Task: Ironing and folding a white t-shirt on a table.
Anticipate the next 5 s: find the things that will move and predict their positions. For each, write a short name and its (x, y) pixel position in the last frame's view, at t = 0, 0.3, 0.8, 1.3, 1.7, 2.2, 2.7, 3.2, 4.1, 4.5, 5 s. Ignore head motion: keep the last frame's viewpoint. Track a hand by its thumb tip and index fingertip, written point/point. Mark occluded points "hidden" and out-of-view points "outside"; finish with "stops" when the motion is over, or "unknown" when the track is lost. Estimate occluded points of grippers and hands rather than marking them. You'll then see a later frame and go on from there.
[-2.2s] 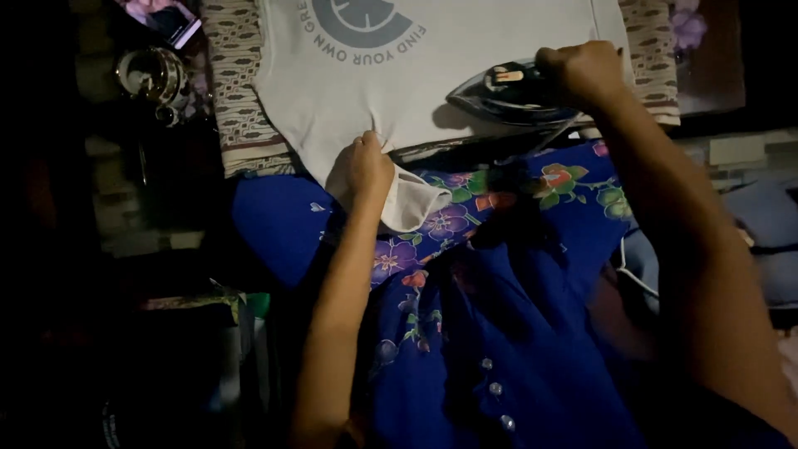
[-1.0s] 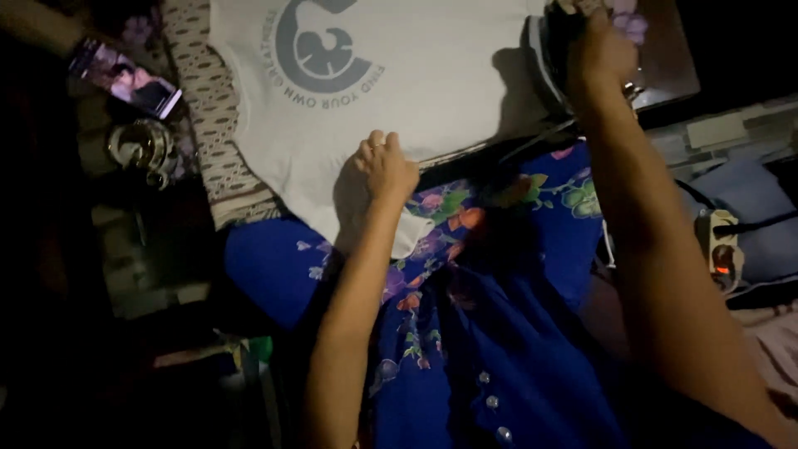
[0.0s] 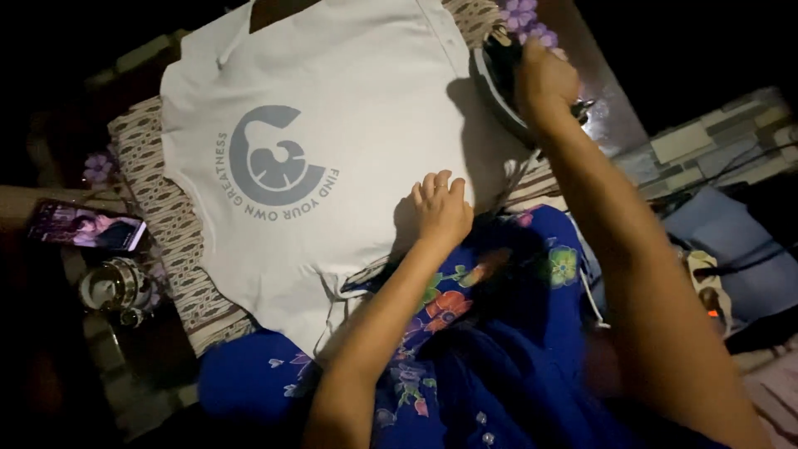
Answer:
black clothes iron: (517, 87) (561, 66) (563, 78) (561, 95) stops
white t-shirt with gray logo: (322, 150) (322, 150) (322, 150) (322, 150) (263, 165) (265, 168) (221, 184) (206, 196) (243, 124) (251, 136) (249, 130)
left hand: (466, 204)/(460, 184) (468, 212)/(465, 191) (482, 221)/(481, 196) (448, 224)/(443, 208) (309, 244)/(300, 234) (284, 274)/(265, 272) (232, 283)/(237, 267) (199, 300)/(207, 277) (159, 206)/(148, 202) (181, 225)/(173, 230) (171, 227)/(174, 224)
right hand: (536, 56)/(537, 50) (578, 68)/(598, 46) (573, 87)/(613, 66) (530, 134)/(551, 124) (351, 232)/(330, 216) (345, 235)/(317, 224) (330, 220)/(320, 210) (326, 242)/(302, 226) (285, 152)/(279, 138) (244, 241)/(233, 201) (188, 137)/(170, 106)

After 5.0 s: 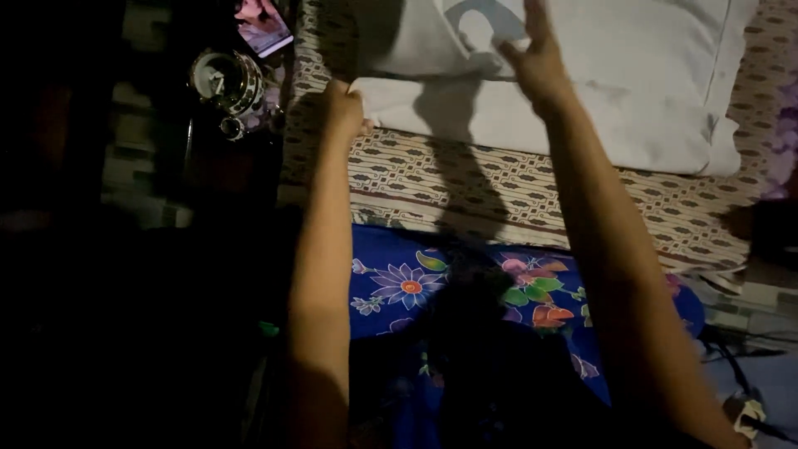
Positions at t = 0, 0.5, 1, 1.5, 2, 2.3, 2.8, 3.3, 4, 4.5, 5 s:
black clothes iron: (776, 231) (776, 231) (776, 231) (776, 231) (776, 231) (776, 231) (776, 231) (776, 231) (776, 231) (776, 231) outside
white t-shirt with gray logo: (549, 69) (541, 64) (563, 74) (546, 70) (547, 79) (547, 79) (547, 79) (566, 90) (563, 94) (529, 95) (529, 95)
left hand: (357, 91)/(358, 91) (351, 99)/(342, 104) (395, 131)/(377, 95) (516, 158)/(514, 117) (500, 101)/(504, 84) (566, 161)/(574, 125) (470, 176)/(473, 141) (386, 139)/(385, 119) (398, 153)/(398, 131) (588, 221)/(621, 195) (617, 234)/(646, 212)
right hand: (504, 34)/outside (505, 51)/(516, 47) (471, 139)/(482, 101) (704, 137)/(729, 122) (720, 123)/(722, 110) (605, 151)/(634, 115) (567, 178)/(594, 133) (602, 162)/(612, 128) (634, 184)/(643, 150) (748, 234)/(783, 221) outside

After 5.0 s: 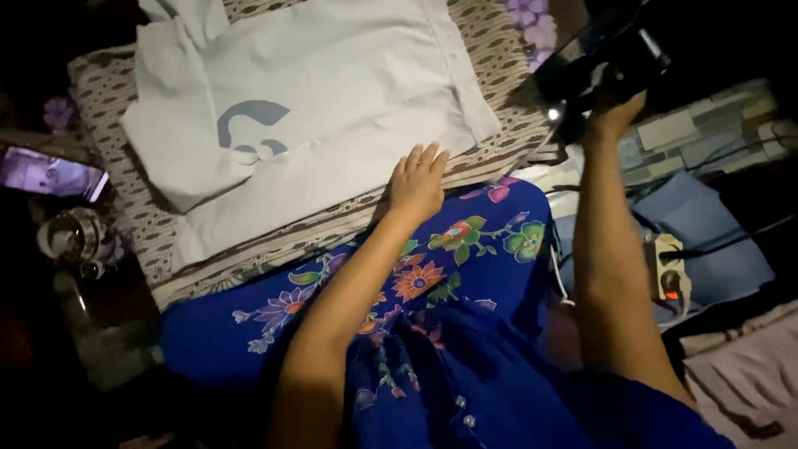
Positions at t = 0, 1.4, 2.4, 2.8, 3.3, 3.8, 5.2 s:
black clothes iron: (601, 69) (325, 160) (258, 194) (275, 205) (276, 198) (431, 80) (389, 10)
left hand: (435, 182)/(443, 151) (297, 213)/(270, 199) (196, 226)/(173, 222) (184, 227)/(175, 229) (201, 231)/(178, 218) (318, 180)/(312, 173) (239, 168)/(225, 157)
right hand: (612, 66)/(620, 59) (320, 143)/(321, 134) (255, 175)/(255, 168) (273, 190)/(273, 178) (269, 182)/(274, 172) (433, 57)/(439, 49) (263, 62)/(249, 43)

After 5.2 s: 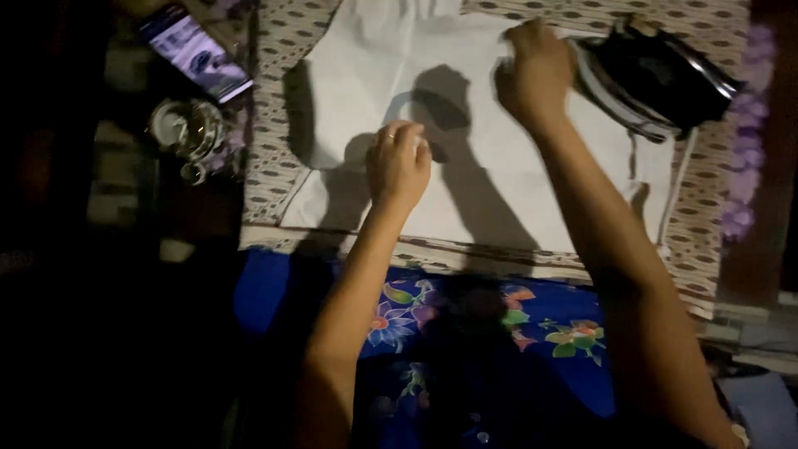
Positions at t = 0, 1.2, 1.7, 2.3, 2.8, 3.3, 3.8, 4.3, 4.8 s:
white t-shirt with gray logo: (480, 135) (451, 140) (479, 110) (483, 114) (475, 112) (479, 115) (490, 124) stops
left hand: (423, 146)/(417, 128) (334, 183)/(290, 143) (334, 161)/(304, 111) (352, 154)/(357, 146) (353, 164)/(361, 144) (361, 164)/(364, 158) (336, 161)/(343, 135) (439, 167)/(455, 140) (437, 168)/(439, 133)

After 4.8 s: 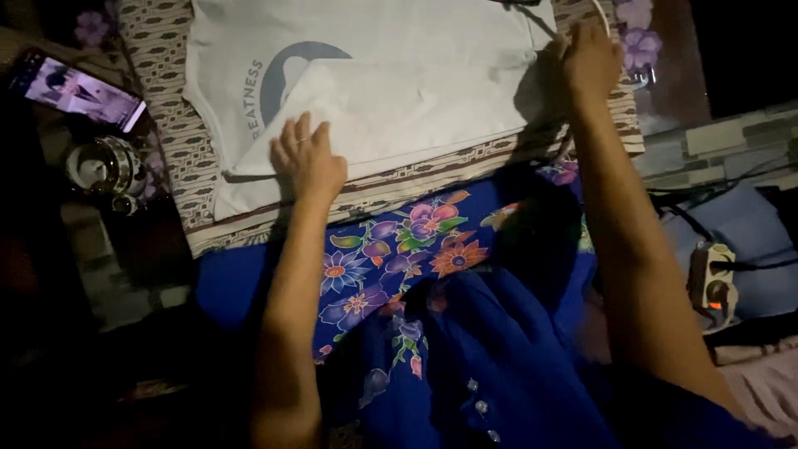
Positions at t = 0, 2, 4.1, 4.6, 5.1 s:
black clothes iron: hidden (497, 6) (330, 14) (233, 31) (199, 34)
left hand: (338, 157)/(325, 122) (356, 128)/(326, 91) (143, 42)/(119, 35) (127, 34)/(131, 38) (128, 90)/(131, 106)
right hand: (561, 40)/(574, 23) outside outside (223, 9)/outside (173, 10)/(185, 2)

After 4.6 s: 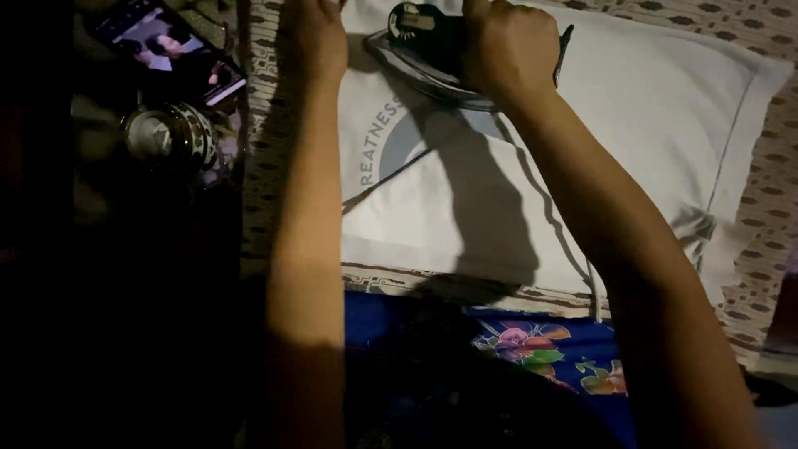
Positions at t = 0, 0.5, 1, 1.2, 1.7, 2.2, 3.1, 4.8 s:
black clothes iron: (461, 52) (385, 33) (377, 64) (404, 64) (729, 124) outside outside (737, 266)
white t-shirt with gray logo: (530, 156) (530, 156) (530, 156) (530, 156) (530, 156) (530, 156) (530, 156) (511, 137)
left hand: (333, 2)/(330, 6) (313, 54)/(301, 67) (311, 76)/(306, 80) (320, 82)/(298, 65) (510, 110)/(504, 88) (594, 140)/(587, 121) (707, 277)/(713, 263) unknown
right hand: (469, 31)/(481, 17) (395, 3)/(409, 1) (403, 24)/(409, 15) (428, 36)/(430, 24) (752, 94)/(761, 91) outside outside (553, 9)/outside

